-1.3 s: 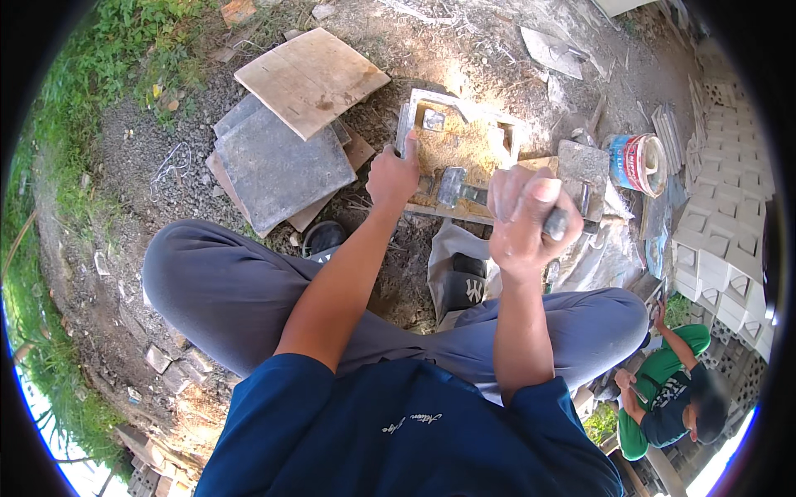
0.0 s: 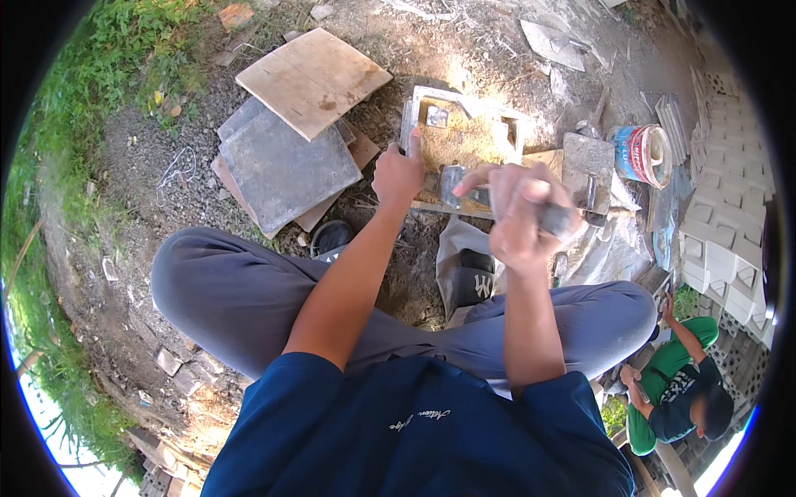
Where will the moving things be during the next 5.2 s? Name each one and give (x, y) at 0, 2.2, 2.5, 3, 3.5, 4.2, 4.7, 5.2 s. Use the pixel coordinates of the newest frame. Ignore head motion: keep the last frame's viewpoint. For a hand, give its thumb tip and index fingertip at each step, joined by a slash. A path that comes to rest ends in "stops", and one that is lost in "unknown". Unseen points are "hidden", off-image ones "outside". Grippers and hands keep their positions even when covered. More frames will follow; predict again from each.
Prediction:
metal hand tamper with flat head: (507, 203) (490, 179) (515, 199) (445, 166) (447, 184) (454, 145) (462, 131) (473, 132)
left hand: (417, 134)/(400, 154) (413, 137)/(394, 152) (434, 160)/(432, 135) (472, 133)/(451, 167) (455, 146)/(446, 181) (368, 120)/(442, 127) (343, 92)/(445, 111) (466, 113)/(465, 128)
right hand: (530, 168)/(512, 203) (490, 139)/(487, 174) (527, 156)/(522, 169) (537, 155)/(534, 148) (497, 172)/(498, 177) (498, 175)/(497, 181) stops

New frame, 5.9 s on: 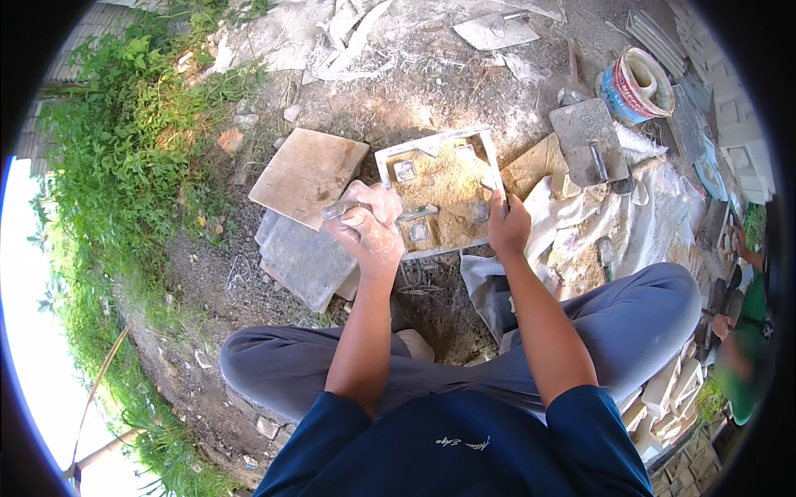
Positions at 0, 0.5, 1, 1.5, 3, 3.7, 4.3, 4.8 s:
metal hand tamper with flat head: (373, 212) (377, 219) (360, 229) (375, 217) (388, 214) (416, 219) (428, 225) (428, 216)
left hand: (341, 224)/(375, 203) (349, 232)/(388, 212) (316, 255)/(368, 235) (345, 234)/(381, 220) (379, 212)/(393, 216) (406, 217)/(426, 216) (402, 249)/(430, 226) (412, 215)/(429, 222)

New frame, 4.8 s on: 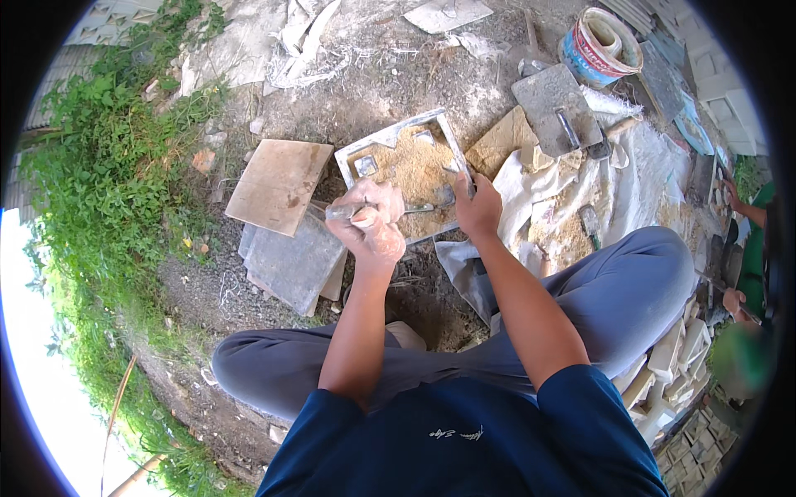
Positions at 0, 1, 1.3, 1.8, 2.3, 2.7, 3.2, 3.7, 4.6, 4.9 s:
metal hand tamper with flat head: (373, 211) (374, 218) (324, 224) (354, 260) (344, 226) (327, 223) (283, 237) (236, 254) (293, 204) (325, 181)
left hand: (351, 213)/(380, 216) (351, 244)/(376, 229) (260, 237)/(312, 236) (338, 240)/(351, 278) (292, 197)/(318, 231) (264, 202)/(287, 233) (220, 232)/(257, 258) (190, 246)/(224, 268) (288, 164)/(303, 202) (324, 144)/(342, 172)
right hand: (460, 176)/(469, 182) (465, 178)/(476, 179) (462, 176)/(473, 177) (463, 174)/(472, 178) (463, 173)/(471, 180) (462, 174)/(472, 178) (462, 178)/(481, 161) (397, 180)/(395, 142) (420, 171)/(408, 146) (381, 200)/(366, 167)

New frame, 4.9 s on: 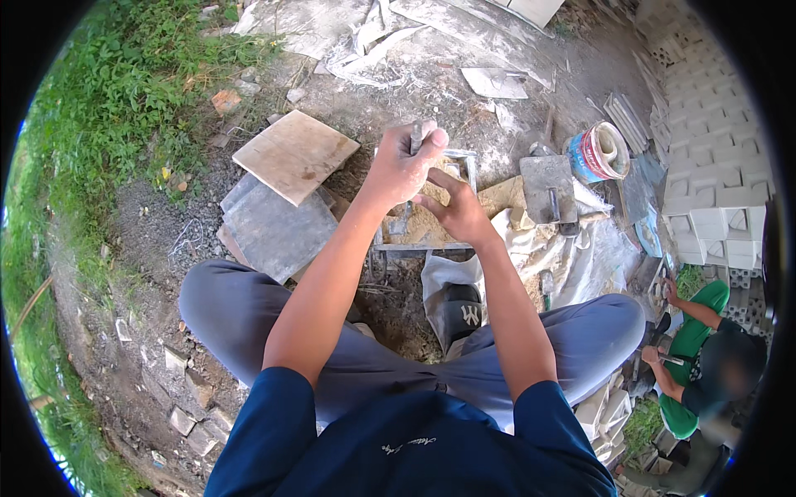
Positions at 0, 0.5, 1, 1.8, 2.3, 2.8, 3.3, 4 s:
metal hand tamper with flat head: (414, 155) (438, 173) (441, 168) (444, 166) (439, 158) (435, 157) (429, 144) (420, 145)
left hand: (440, 128)/(426, 157) (362, 175)/(370, 172) (384, 191)/(383, 180) (385, 193)/(382, 182) (385, 195)/(383, 182) (384, 189)/(384, 178) (384, 192)/(385, 183) (381, 195)/(384, 188)
right hand: (420, 199)/(419, 167) (428, 136)/(435, 166) (439, 135)/(440, 170) (438, 137)/(444, 171) (426, 138)/(430, 168) (424, 132)/(428, 166) (406, 127)/(421, 157) (387, 135)/(396, 157)

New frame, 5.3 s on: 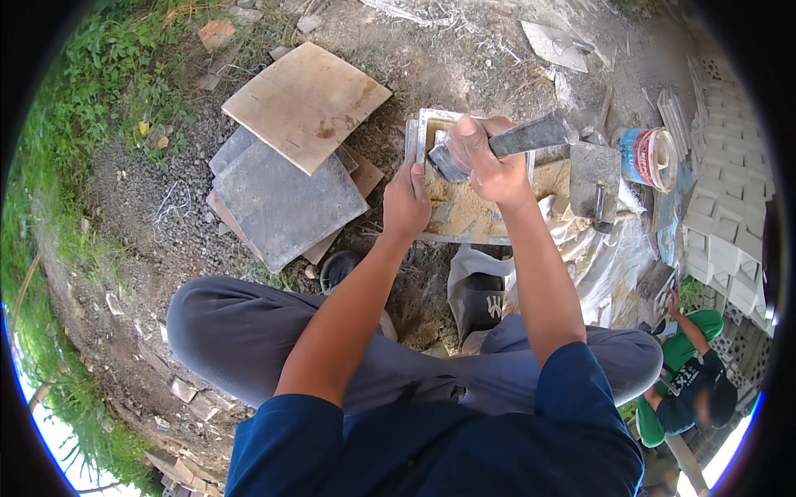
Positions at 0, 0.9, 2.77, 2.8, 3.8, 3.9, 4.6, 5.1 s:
metal hand tamper with flat head: (495, 147) (501, 143) (527, 172) (539, 187) (513, 156) (511, 167) (507, 167) (512, 190)
right hand: (457, 122)/(463, 157) (466, 106)/(479, 157) (505, 132)/(500, 169) (508, 131)/(501, 170) (477, 123)/(485, 166) (482, 138)/(486, 176) (465, 135)/(471, 173) (468, 151)/(470, 191)

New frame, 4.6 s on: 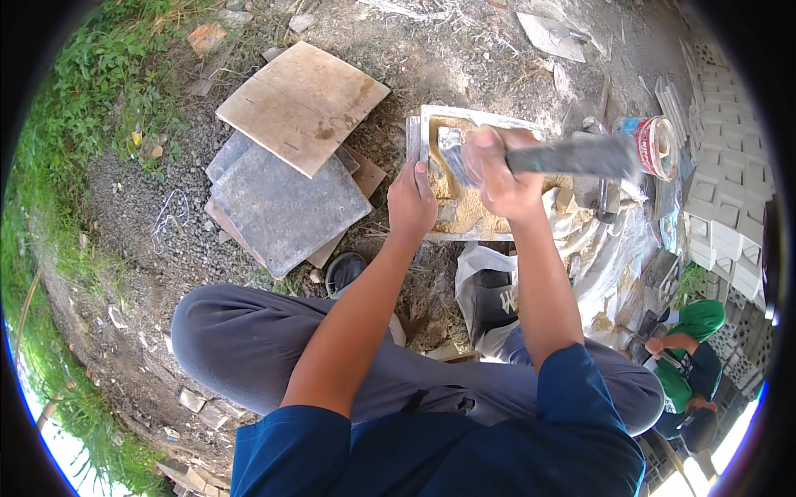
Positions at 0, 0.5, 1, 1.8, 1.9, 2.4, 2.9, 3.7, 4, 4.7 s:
metal hand tamper with flat head: (520, 160) (524, 183) (520, 131) (539, 174) (546, 174) (514, 160) (519, 157) (536, 207) (539, 207) (544, 234)
right hand: (477, 129)/(483, 168) (480, 145)/(482, 185) (484, 100)/(491, 144) (522, 139)/(510, 174) (527, 140)/(510, 177) (489, 121)/(480, 160) (501, 112)/(490, 156) (530, 168)/(510, 206) (531, 173)/(515, 206) (544, 198)/(518, 223)

